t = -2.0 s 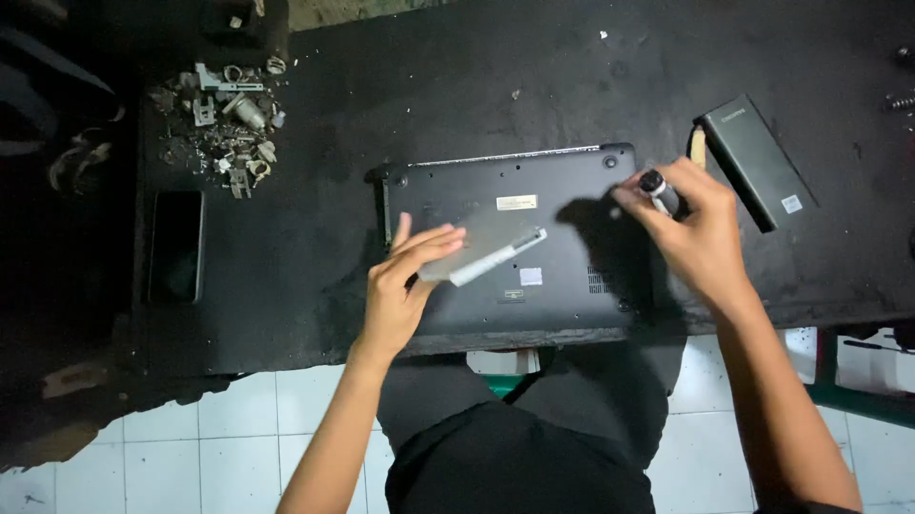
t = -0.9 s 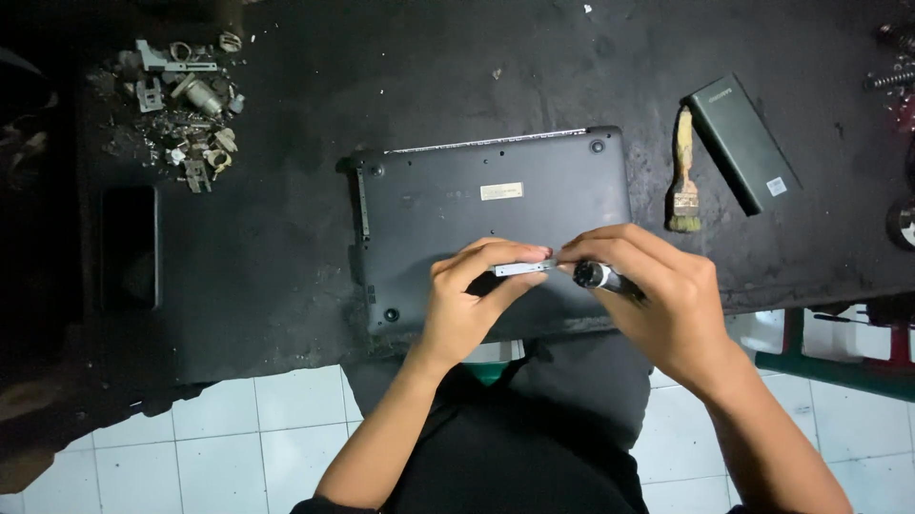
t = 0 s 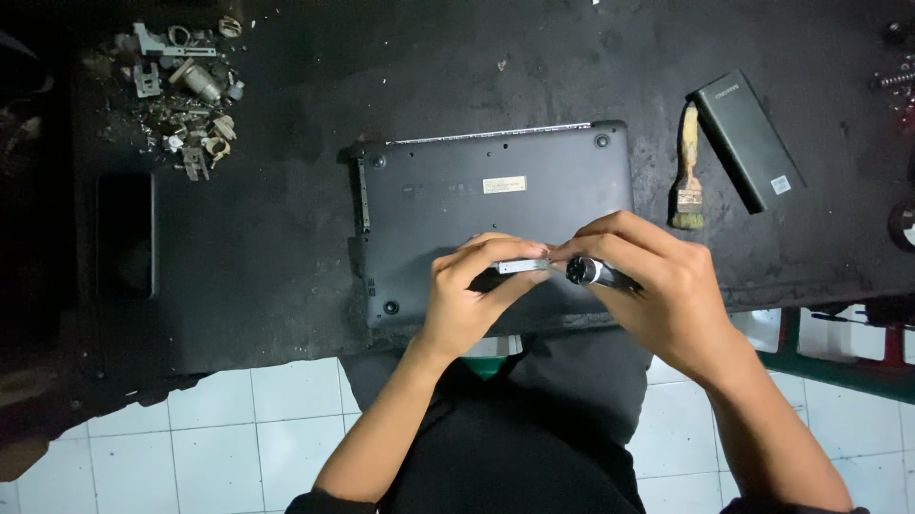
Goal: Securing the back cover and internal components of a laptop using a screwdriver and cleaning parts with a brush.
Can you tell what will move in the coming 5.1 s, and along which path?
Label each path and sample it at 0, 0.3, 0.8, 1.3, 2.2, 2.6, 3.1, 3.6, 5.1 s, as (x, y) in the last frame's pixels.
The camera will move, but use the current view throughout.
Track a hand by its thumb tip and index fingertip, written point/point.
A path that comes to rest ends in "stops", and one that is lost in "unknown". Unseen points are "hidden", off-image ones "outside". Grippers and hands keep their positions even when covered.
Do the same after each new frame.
silver optical disc drive: (543, 264) (544, 265) (544, 263) (547, 257) (561, 241) (560, 241) (561, 240) (561, 240) (552, 247)
black and white screwdriver: (596, 273) (593, 273) (591, 271) (606, 254) (634, 26) (627, 27) (620, 32) (620, 27) (662, 192)
left hand: (546, 267)/(543, 253) (544, 266)/(541, 253) (543, 262)/(539, 250) (547, 264)/(539, 251) (548, 248)/(541, 240) (549, 251)/(543, 238) (548, 247)/(543, 240) (548, 249)/(543, 239) (547, 255)/(536, 246)
right hand: (577, 255)/(556, 256) (574, 255)/(553, 256) (579, 251)/(555, 256) (570, 263)/(567, 234) (601, 24)/outside (597, 30)/outside (589, 33)/outside (588, 28)/outside (627, 198)/(749, 135)

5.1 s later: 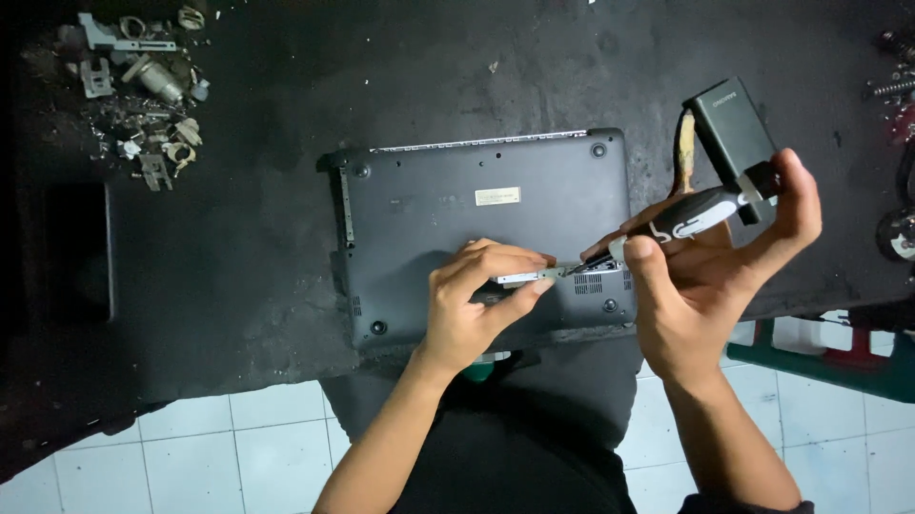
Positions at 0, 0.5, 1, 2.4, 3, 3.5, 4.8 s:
black and white screwdriver: (678, 223) (674, 223) (673, 228) (670, 234) (671, 245) (677, 250) (654, 211)
right hand: (638, 227)/(778, 168) (627, 224)/(769, 178) (626, 225)/(771, 183) (629, 226)/(770, 194) (627, 235)/(788, 221) (638, 245)/(789, 227) (614, 215)/(720, 152)

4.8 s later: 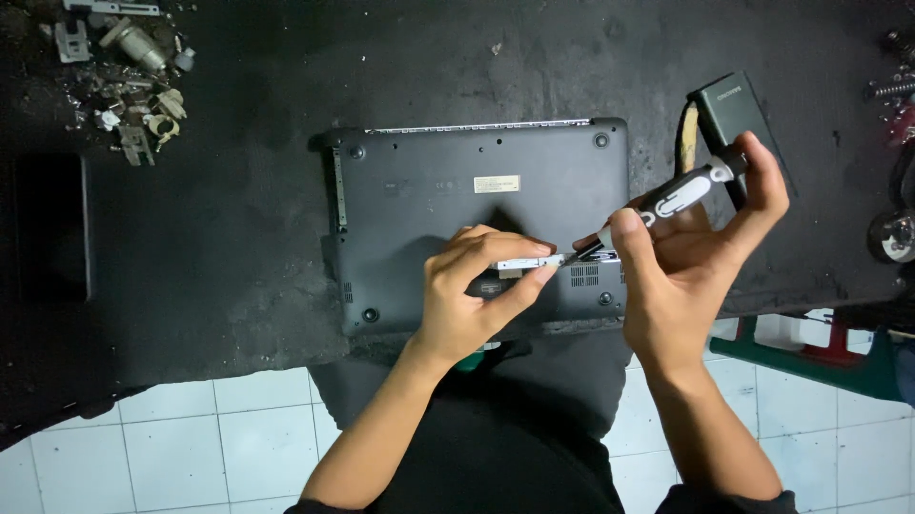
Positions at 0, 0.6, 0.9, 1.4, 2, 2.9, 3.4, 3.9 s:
black and white screwdriver: (665, 204) (640, 193) (626, 186) (631, 181) (615, 174) (605, 194) (620, 196) (623, 201)
left hand: (550, 265)/(541, 256) (548, 267)/(542, 259) (546, 268)/(540, 260) (548, 268)/(540, 260) (545, 270)/(540, 260) (548, 271)/(541, 252) (552, 272)/(541, 251) (562, 284)/(549, 272)
right hand: (622, 206)/(738, 145) (606, 195)/(690, 122) (599, 188)/(670, 117) (587, 192)/(671, 118) (589, 190)/(643, 106) (601, 200)/(620, 128) (617, 197)/(655, 122) (603, 217)/(670, 136)

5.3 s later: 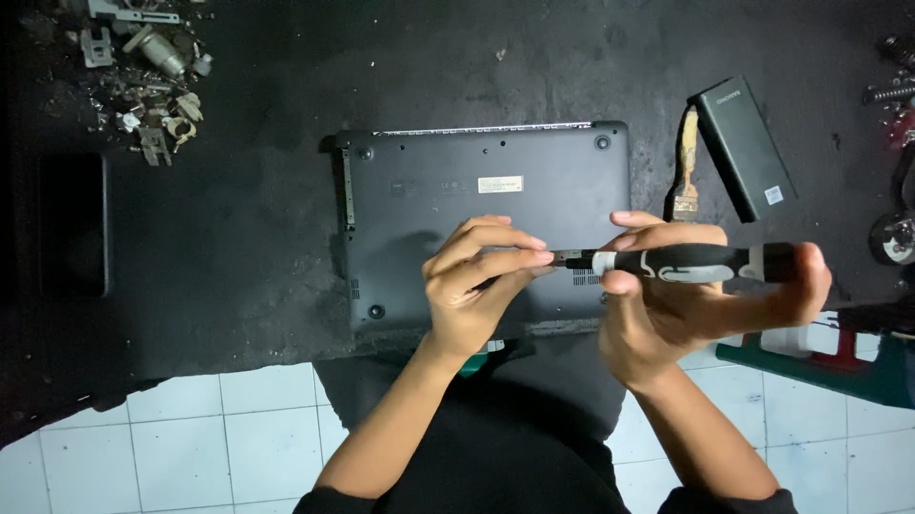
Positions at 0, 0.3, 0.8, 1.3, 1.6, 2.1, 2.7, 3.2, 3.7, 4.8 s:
silver optical disc drive: (562, 257) (560, 256) (553, 257) (557, 257) (556, 258) (551, 259) (556, 260) (558, 265) (559, 271) (548, 270)
black and white screwdriver: (672, 263) (667, 272) (706, 254) (695, 256) (675, 258) (654, 268) (631, 272) (629, 287) (639, 298) (619, 300)
left hand: (546, 262)/(544, 257) (551, 256)/(547, 256) (559, 273)/(539, 234) (559, 266)/(550, 248) (554, 264)/(548, 251) (558, 268)/(548, 256) (559, 264)/(556, 252) (558, 271)/(554, 259) stops
right hand: (608, 256)/(789, 267) (621, 275)/(787, 270) (678, 247)/(854, 250) (667, 257)/(819, 245) (644, 271)/(796, 250) (621, 268)/(733, 280) (679, 280)/(584, 269) (564, 332)/(678, 293) (575, 305)/(716, 311) (607, 305)/(638, 309)

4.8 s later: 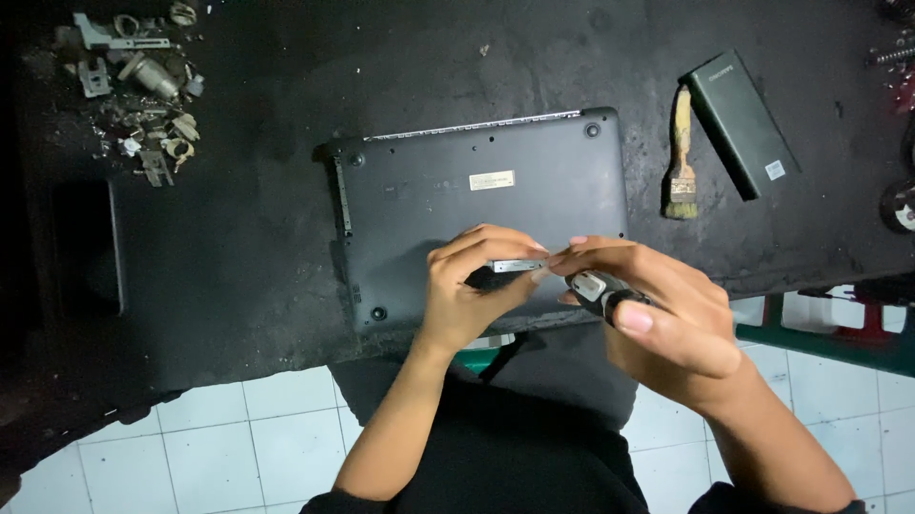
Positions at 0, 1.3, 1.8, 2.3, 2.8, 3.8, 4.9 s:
silver optical disc drive: (536, 266) (562, 260) (563, 261) (545, 251) (453, 85) (487, 238) (495, 252)
black and white screwdriver: (598, 293) (606, 411) (604, 396) (600, 396) (607, 364) (640, 228) (640, 228)
wooden-handled paintbrush: (682, 156) (682, 156) (682, 156) (682, 156) (682, 156) (688, 148) (514, 180)
left hand: (546, 267)/(541, 259) (558, 269)/(551, 254) (554, 268)/(553, 254) (531, 263)/(531, 239) (418, 105)/(409, 62) (406, 188)/(471, 180) (496, 256)/(494, 219)
right hand: (588, 298)/(610, 302) (590, 414)/(574, 382) (590, 397)/(573, 369) (586, 391)/(572, 364) unknown

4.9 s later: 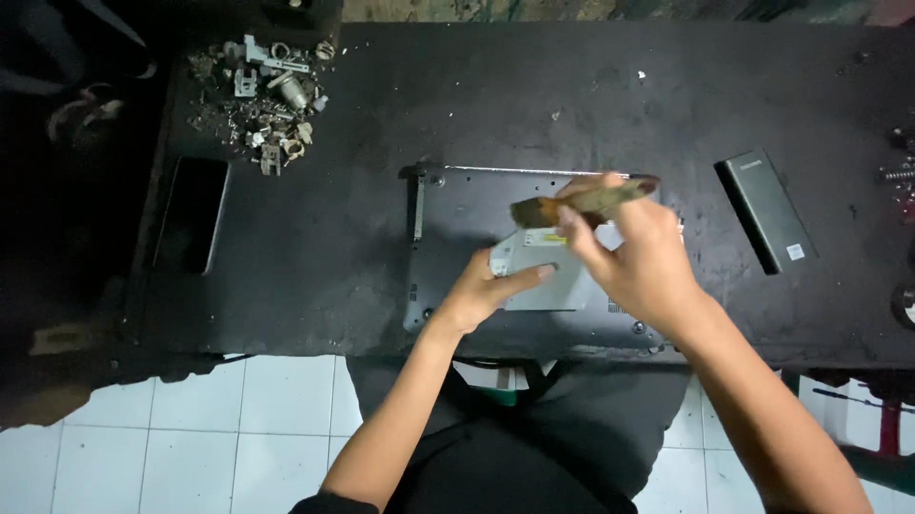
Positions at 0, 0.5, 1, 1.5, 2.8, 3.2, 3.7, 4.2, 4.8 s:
silver optical disc drive: (546, 273) (536, 256) (500, 212) (520, 229) (549, 251) (564, 257) (565, 264) (582, 286) (572, 254)
wooden-handled paintbrush: (583, 204) (672, 198) (678, 272) (652, 300) (639, 279) (567, 341) (639, 270) (659, 292) (745, 273)
left hand: (548, 274)/(549, 245) (529, 254)/(533, 223) (473, 198)/(490, 195) (481, 216)/(508, 211) (551, 282)/(541, 272) (539, 282)/(539, 264) (504, 259)/(515, 276) (528, 280)/(545, 287) (548, 275)/(552, 260)
right hand: (566, 205)/(574, 196) (647, 198)/(649, 203) (654, 269)/(646, 261) (617, 303)/(610, 296) (592, 297)/(598, 292) (595, 304)/(590, 307) (617, 272)/(612, 255) (620, 282)/(608, 296) (731, 266)/(702, 257)

